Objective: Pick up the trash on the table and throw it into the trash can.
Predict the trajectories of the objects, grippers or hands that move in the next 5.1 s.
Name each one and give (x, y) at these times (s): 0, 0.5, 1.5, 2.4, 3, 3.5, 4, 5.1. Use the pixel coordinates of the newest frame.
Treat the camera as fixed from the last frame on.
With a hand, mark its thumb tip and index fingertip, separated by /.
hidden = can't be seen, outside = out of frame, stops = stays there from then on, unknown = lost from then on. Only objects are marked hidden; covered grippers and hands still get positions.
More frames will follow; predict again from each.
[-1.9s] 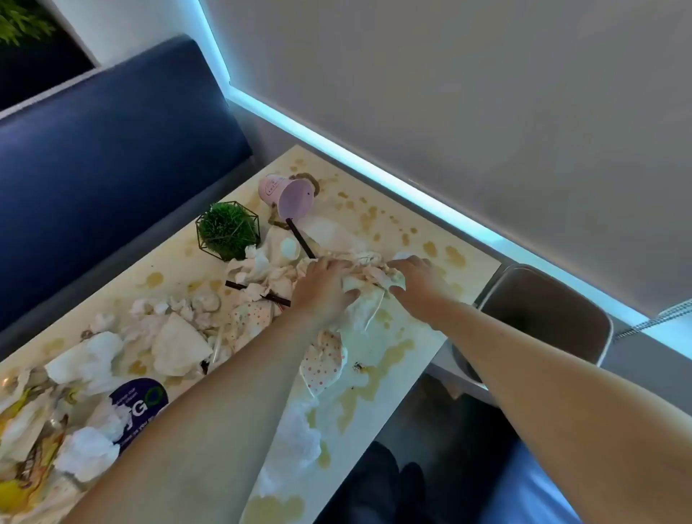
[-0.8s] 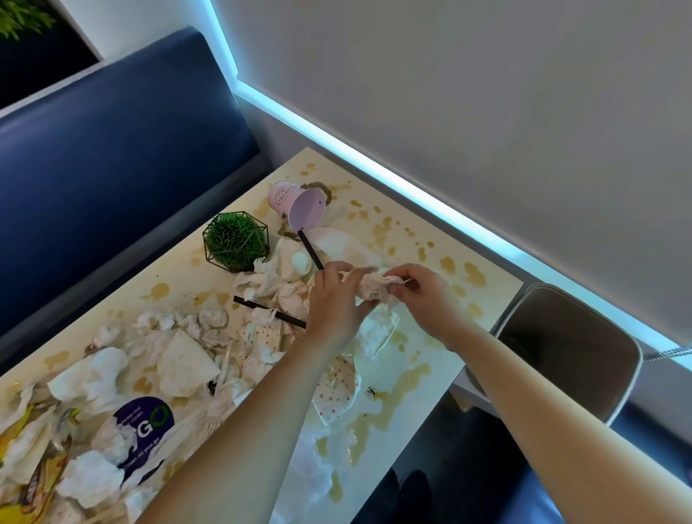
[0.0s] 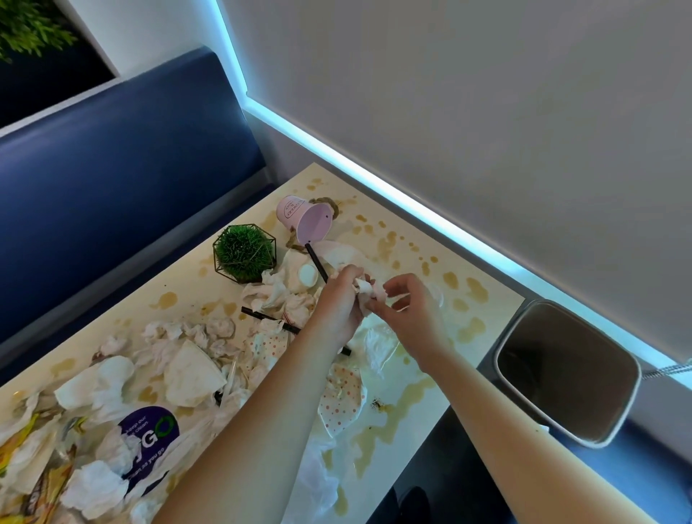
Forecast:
crumpled stained tissue: (369, 291) (382, 288) (449, 286) (544, 385) hidden hidden hidden hidden
small white plastic cup: hidden hidden (478, 304) (556, 406) stops
white folded napkin: (377, 346) (377, 346) (377, 346) (377, 346) (377, 346) (378, 336) (405, 326) (550, 357)
left hand: (363, 272)/(365, 272) (395, 274)/(397, 287) (465, 286)/(449, 276) (555, 335)/(548, 332) (464, 319)/(460, 319) (375, 341)/(352, 313) (394, 319)/(376, 314) (574, 364)/(542, 327)
right hand: (367, 299)/(383, 290) (404, 286)/(400, 285) (486, 301)/(488, 299) (587, 372)/(578, 357) (486, 346)/(471, 335) (394, 357)/(402, 345) (384, 349)/(410, 328) (620, 386)/(613, 398)

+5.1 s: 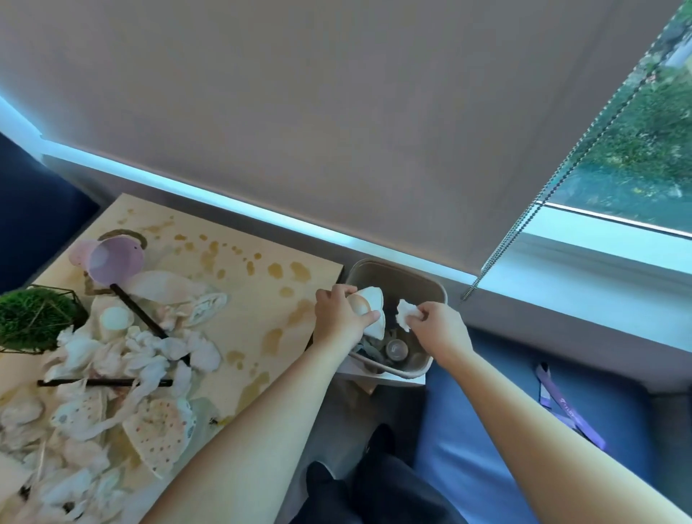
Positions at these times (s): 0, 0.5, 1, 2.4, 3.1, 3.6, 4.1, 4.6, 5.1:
white folded napkin: (371, 310) (373, 339) stops
small white tissue scrap: (408, 314) (388, 320) hidden hidden hidden hidden hidden hidden hidden
twisted white tissue pieces: (138, 387) (138, 387) (138, 387) (151, 366) (90, 362) (115, 370) (120, 404) (131, 386) (107, 376)
left hand: (379, 310)/(353, 287) (346, 296)/(346, 297) (282, 315)/(282, 313) (141, 378)/(137, 378) (43, 358)/(53, 351) (81, 366)/(115, 363) (90, 408)/(116, 400) (86, 366)/(137, 383) (75, 374)/(97, 362)
right hand: (417, 316)/(416, 328) (405, 326)/(395, 317) (310, 331)/(303, 319) (160, 380)/(141, 350) (87, 370)/(96, 361) (104, 374)/(97, 367) (155, 423)/(154, 401) (105, 398)/(106, 391) (152, 354)/(141, 336)

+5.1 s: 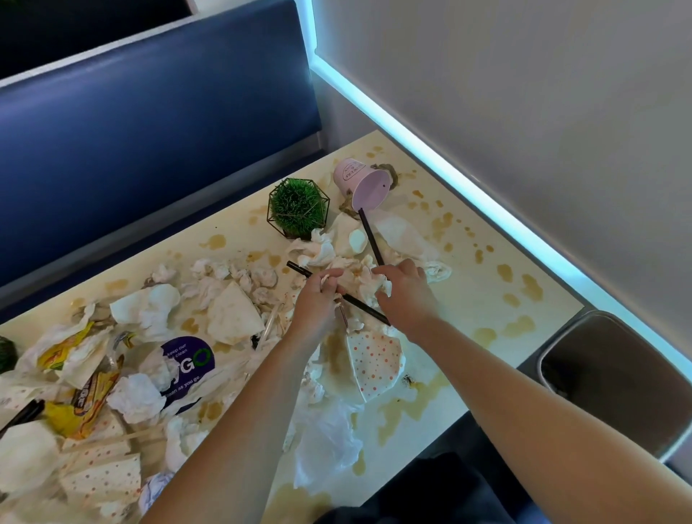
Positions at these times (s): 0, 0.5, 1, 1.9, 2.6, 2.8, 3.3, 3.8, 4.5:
twisted white tissue pieces: (328, 284) (332, 281) (363, 272) (491, 299) (575, 360) (544, 379) stops
polka-dot paper piece: (375, 362) (375, 362) (375, 362) (375, 362) (375, 362) (375, 362) (375, 362) (378, 352) (378, 336)
left hand: (328, 275)/(342, 273) (344, 268)/(347, 272) (370, 246)/(345, 253) (532, 300)/(535, 288) (574, 347)/(580, 326) (567, 356)/(579, 333) (501, 334)/(515, 316) (380, 354)/(375, 331) (380, 353)/(357, 335)
right hand: (382, 291)/(375, 269) (379, 288)/(378, 277) (366, 272)/(366, 268) (527, 320)/(544, 307) (641, 383)/(644, 373) (612, 395)/(602, 379) (548, 342)/(532, 334) (430, 360)/(424, 353) (405, 346)/(412, 357)

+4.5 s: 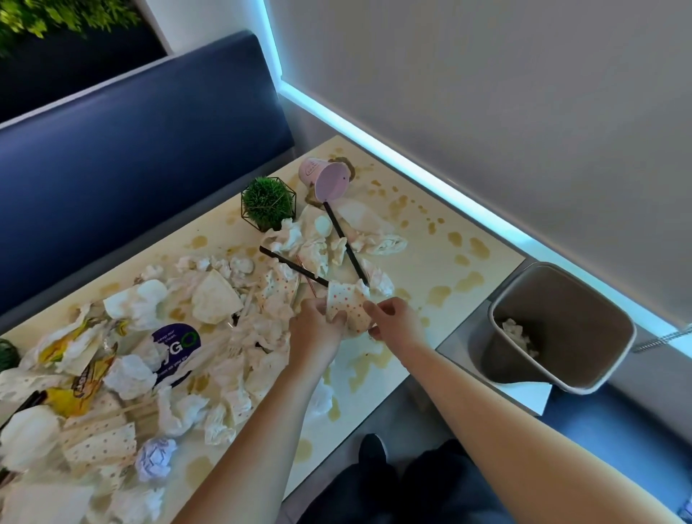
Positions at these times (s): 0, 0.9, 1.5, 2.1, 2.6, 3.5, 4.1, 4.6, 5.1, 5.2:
polka-dot paper piece: (348, 304) (490, 281) (512, 333) (517, 335) (517, 335) (517, 335) hidden hidden hidden hidden
crumpled white tissue: (379, 282) (379, 282) (379, 282) (380, 283) (380, 284) (362, 239) (347, 244) (347, 235) (323, 239) (326, 242)
left hand: (344, 309)/(325, 298) (495, 278)/(481, 252) (507, 283)/(510, 272) (405, 246)/(408, 241) (352, 252)/(357, 245) (355, 220)/(348, 218) (338, 219)/(345, 218) (342, 194)/(355, 212) (315, 208)/(309, 218) (316, 208)/(313, 219)
right hand: (365, 300)/(374, 311) (522, 287)/(527, 290) (567, 322)/(562, 323) (438, 260)/(438, 269) (382, 285)/(377, 266) (382, 230)/(376, 227) (399, 257)/(386, 254) (350, 226)/(349, 220) (372, 241)/(349, 228) (364, 246)/(350, 234)

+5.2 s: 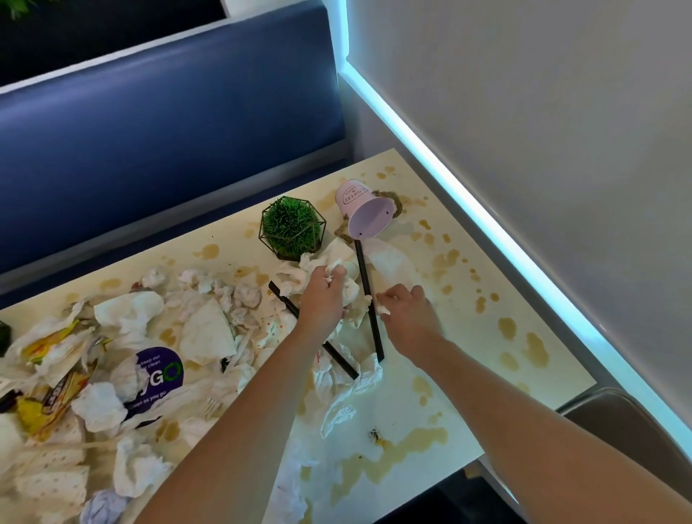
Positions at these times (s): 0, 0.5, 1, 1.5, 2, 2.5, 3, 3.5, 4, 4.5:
crumpled white tissue: (346, 288) (357, 298) (418, 307) (550, 387) (565, 462) stops
stained tissue piece: hidden (403, 317) (466, 350) (624, 469) outside hidden hidden hidden hidden hidden
black straw: (313, 330) (313, 330) (313, 330) (313, 330) (313, 330) (313, 330) (313, 330) (312, 330) (310, 310) (331, 300)
left hand: (340, 262)/(335, 268) (357, 269)/(358, 284) (434, 330)/(430, 308) (601, 438)/(571, 393) (633, 479)/(610, 425) (507, 385)/(508, 384) (337, 347)/(344, 344) (301, 333)/(300, 327) (321, 300)/(319, 315) (340, 293)/(340, 298)
right hand: (389, 310)/(376, 290) (406, 318)/(411, 323) (480, 343)/(482, 341) (652, 462)/(660, 461) outside/(654, 501) (558, 433)/(543, 416) (390, 385)/(371, 374) (356, 364)/(350, 353) (349, 344)/(349, 347) (387, 344)/(390, 324)

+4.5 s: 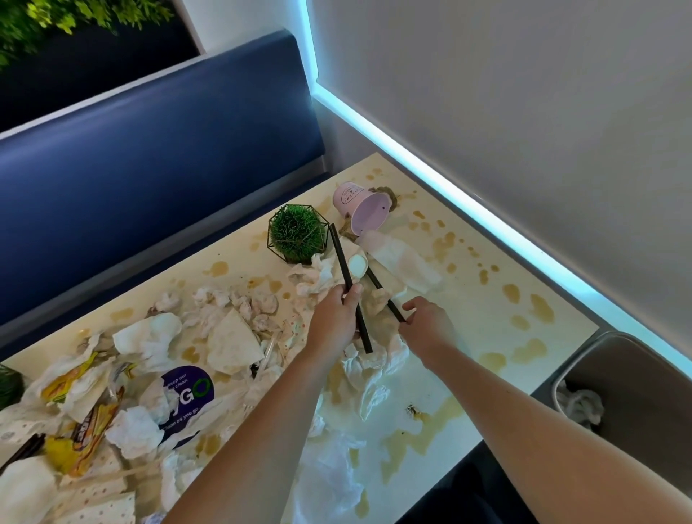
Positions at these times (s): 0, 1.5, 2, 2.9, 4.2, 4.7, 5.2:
black straw: (350, 288) (616, 396) (604, 396) (585, 395) stops
black straw: (385, 294) (652, 414) (633, 413) (602, 410) stops
wad of white tissue scraps: (378, 384) (378, 384) (378, 384) (378, 384) (392, 349) (388, 321) (339, 303)
left hand: (360, 280)/(357, 288) outside/(633, 361) (579, 342)/(573, 342) (335, 354)/(351, 350) (396, 358)/(386, 330) (381, 305)/(388, 318) (341, 294)/(345, 293)
right hand: (406, 325)/(405, 307) (682, 438)/(666, 417) (613, 388)/(590, 373) (358, 402)/(363, 374) (404, 357)/(403, 348) (381, 322)/(397, 311) (390, 313)/(387, 294)

